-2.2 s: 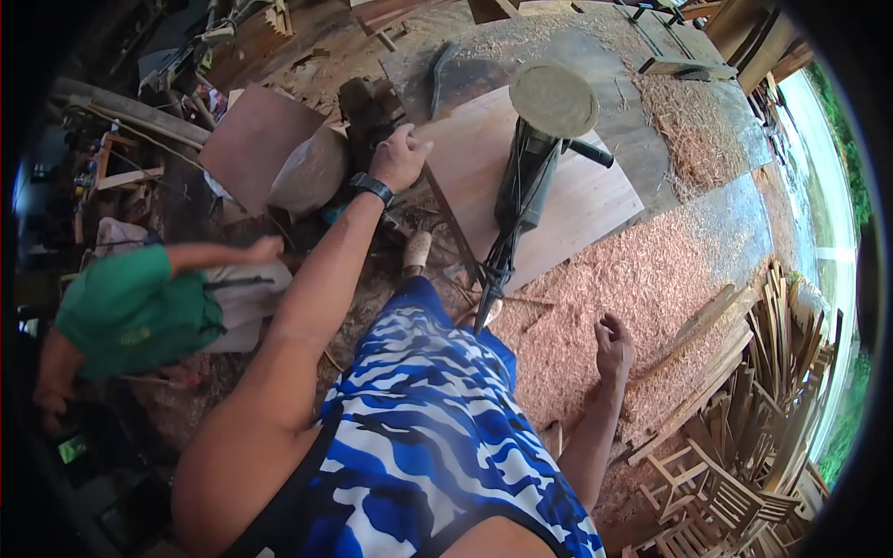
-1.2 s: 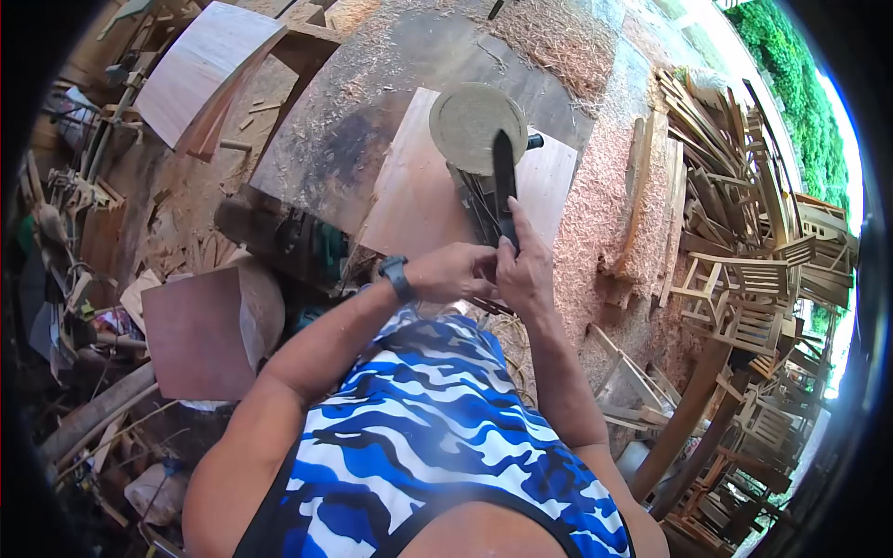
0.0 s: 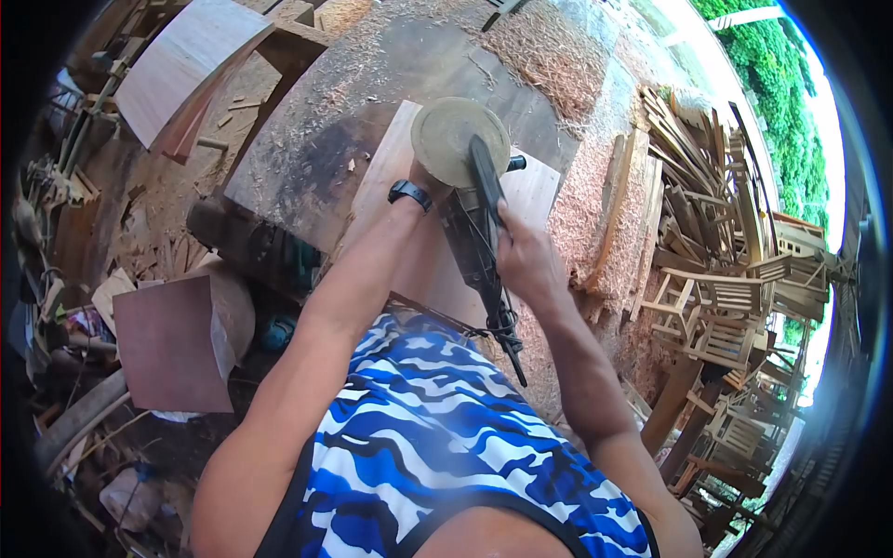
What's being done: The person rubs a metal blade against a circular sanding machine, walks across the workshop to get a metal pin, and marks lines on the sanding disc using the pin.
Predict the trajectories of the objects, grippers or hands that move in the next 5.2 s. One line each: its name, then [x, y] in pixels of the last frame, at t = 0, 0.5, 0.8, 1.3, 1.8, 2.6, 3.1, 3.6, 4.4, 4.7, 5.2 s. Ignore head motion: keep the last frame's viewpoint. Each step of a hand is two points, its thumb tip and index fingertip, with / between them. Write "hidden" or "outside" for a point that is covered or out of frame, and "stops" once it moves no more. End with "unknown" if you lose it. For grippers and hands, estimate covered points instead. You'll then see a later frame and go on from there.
dark-handled wire brush: [487, 177] [493, 184] [543, 153] [538, 174] [495, 194] [551, 184] [524, 165] [566, 221] [501, 139] [508, 138] [489, 103]
handheld electric disc sander: [462, 170] [457, 183] [472, 187] [474, 193] [462, 187] [467, 196] [466, 193] [464, 195] [458, 194] stops
left hand: [470, 160]/[471, 134] [459, 135]/[458, 120] [460, 133]/[467, 123] [459, 142]/[470, 131] [468, 159]/[472, 142] [464, 154]/[469, 137] [464, 161]/[466, 141] [454, 151]/[463, 135] [449, 164]/[459, 145] [435, 151]/[450, 140] [462, 177]/[465, 145]
right hand: [503, 220]/[501, 197] [498, 237]/[499, 212] [542, 190]/[546, 174] [531, 218]/[537, 204] [497, 238]/[507, 220] [547, 229]/[557, 205] [528, 212]/[535, 185] [559, 274]/[573, 242] [504, 191]/[508, 165] [505, 184]/[508, 166] [486, 146]/[494, 132]

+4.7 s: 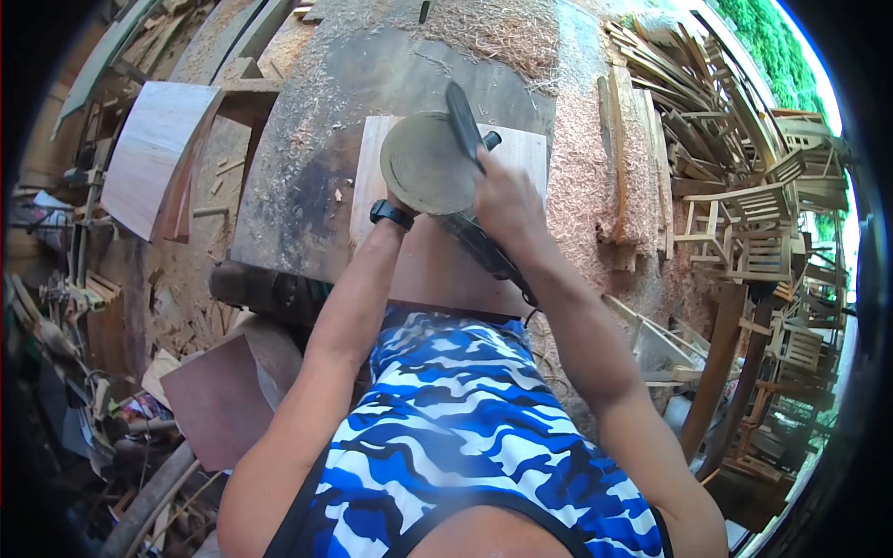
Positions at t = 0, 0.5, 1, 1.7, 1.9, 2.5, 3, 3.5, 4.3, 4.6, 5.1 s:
dark-handled wire brush: [465, 123] [438, 95] [418, 131] [444, 86] [433, 140] [452, 133] [471, 118] [483, 125] [406, 197] [402, 158] [423, 186]
left hand: [412, 155]/[423, 139] [445, 172]/[438, 140] [443, 164]/[432, 135] [447, 181]/[434, 148] [441, 175]/[431, 145] [449, 182]/[433, 147] [450, 190]/[440, 154] [447, 192]/[434, 156] unknown
right hand: [481, 168]/[480, 149] [449, 138]/[454, 120] [430, 175]/[437, 152] [445, 122]/[457, 107] [445, 194]/[455, 174] [461, 177]/[472, 155] [483, 162]/[485, 146] [493, 169]/[499, 149] [432, 254]/[438, 229] [421, 207]/[426, 179] [437, 235]/[443, 204]

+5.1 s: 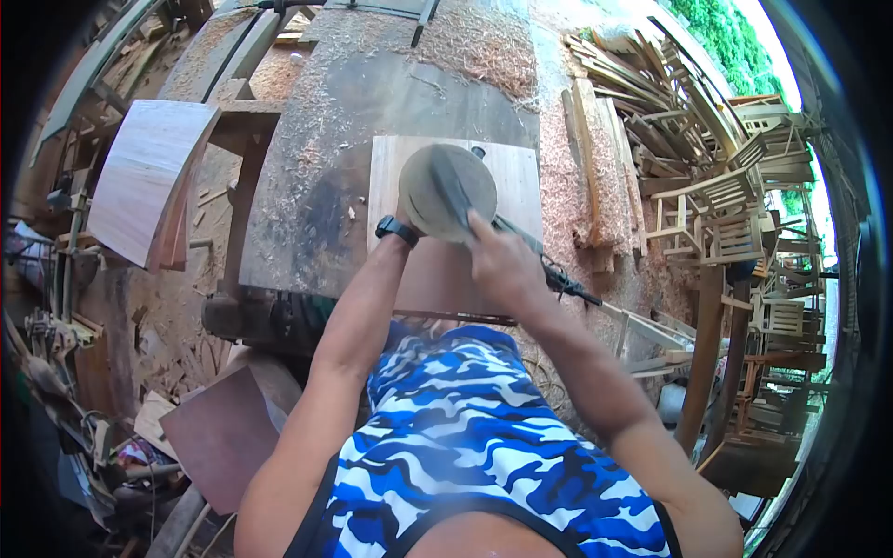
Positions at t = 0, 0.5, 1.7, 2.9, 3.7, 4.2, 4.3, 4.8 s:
dark-handled wire brush: [455, 195] [461, 196] [435, 137] [475, 229] [487, 184] [478, 200] [494, 153] [497, 227]
right hand: [472, 238]/[472, 211] [480, 243]/[479, 216] [453, 176]/[455, 152] [499, 277]/[498, 246] [500, 225]/[503, 204] [495, 246]/[497, 222] [498, 186]/[502, 178] [519, 278]/[520, 246]

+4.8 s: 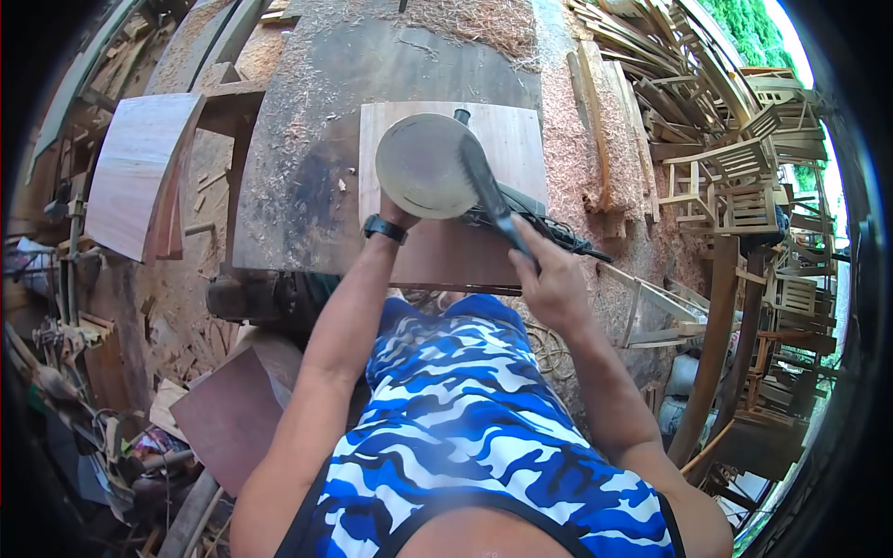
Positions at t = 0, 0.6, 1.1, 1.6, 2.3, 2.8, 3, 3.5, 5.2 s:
dark-handled wire brush: [490, 193] [466, 154] [525, 228] [430, 142] [549, 163] [550, 145] [414, 179] [482, 165] [486, 102]
right hand: [515, 248]/[516, 212] [491, 211]/[489, 182] [551, 279]/[548, 250] [479, 190]/[470, 165] [582, 194]/[573, 178] [579, 172]/[569, 161] [480, 209]/[462, 186] [529, 208]/[517, 182] [506, 145]/[504, 125]

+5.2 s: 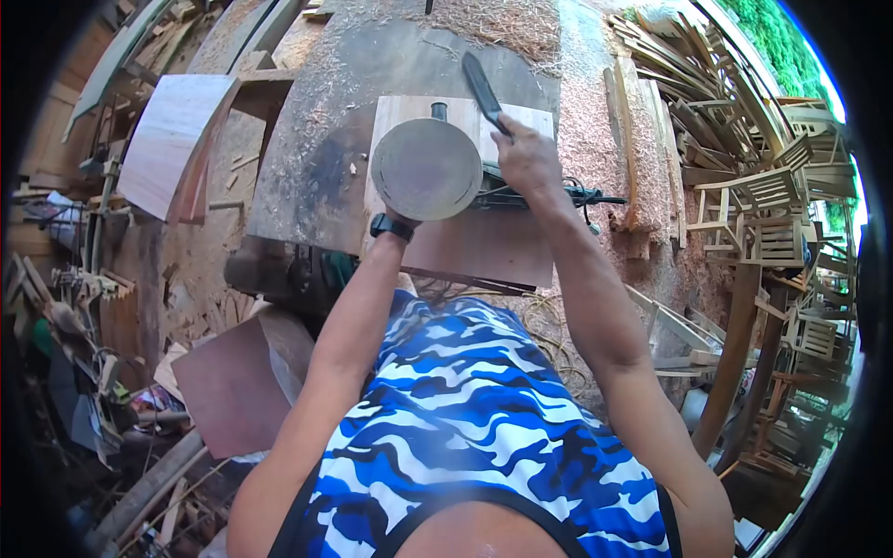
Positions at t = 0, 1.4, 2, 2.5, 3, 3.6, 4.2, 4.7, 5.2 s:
dark-handled wire brush: [483, 92] [423, 126] [424, 155] [398, 112] [376, 108] [394, 159] [367, 137] [408, 119] [424, 115]
handheld electric disc sander: [449, 174] hidden hidden hidden [418, 183] [425, 188] hidden hidden hidden
right hand: [500, 134]/[501, 116] [454, 174]/[451, 149] [453, 213]/[452, 184] [423, 156]/[424, 130] [402, 144]/[404, 120] [439, 208]/[427, 176] [415, 178]/[397, 150] [446, 166]/[435, 137] [463, 167]/[450, 134]

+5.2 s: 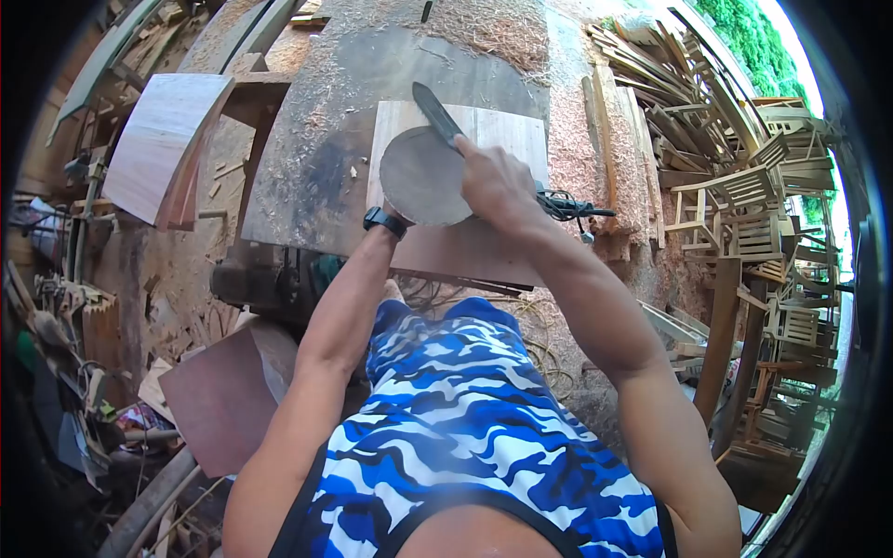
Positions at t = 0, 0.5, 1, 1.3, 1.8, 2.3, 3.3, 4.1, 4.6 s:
dark-handled wire brush: [438, 117] [451, 126] [456, 152] [453, 94] [474, 185] [457, 153] [448, 106] [461, 126] [457, 136]
right hand: [475, 169]/[461, 137] [491, 178]/[476, 142] [492, 212]/[475, 180] [478, 137]/[467, 118] [499, 245]/[497, 216] [495, 223]/[489, 205] [476, 146]/[467, 123] [499, 185]/[490, 149] [493, 194]/[478, 157]

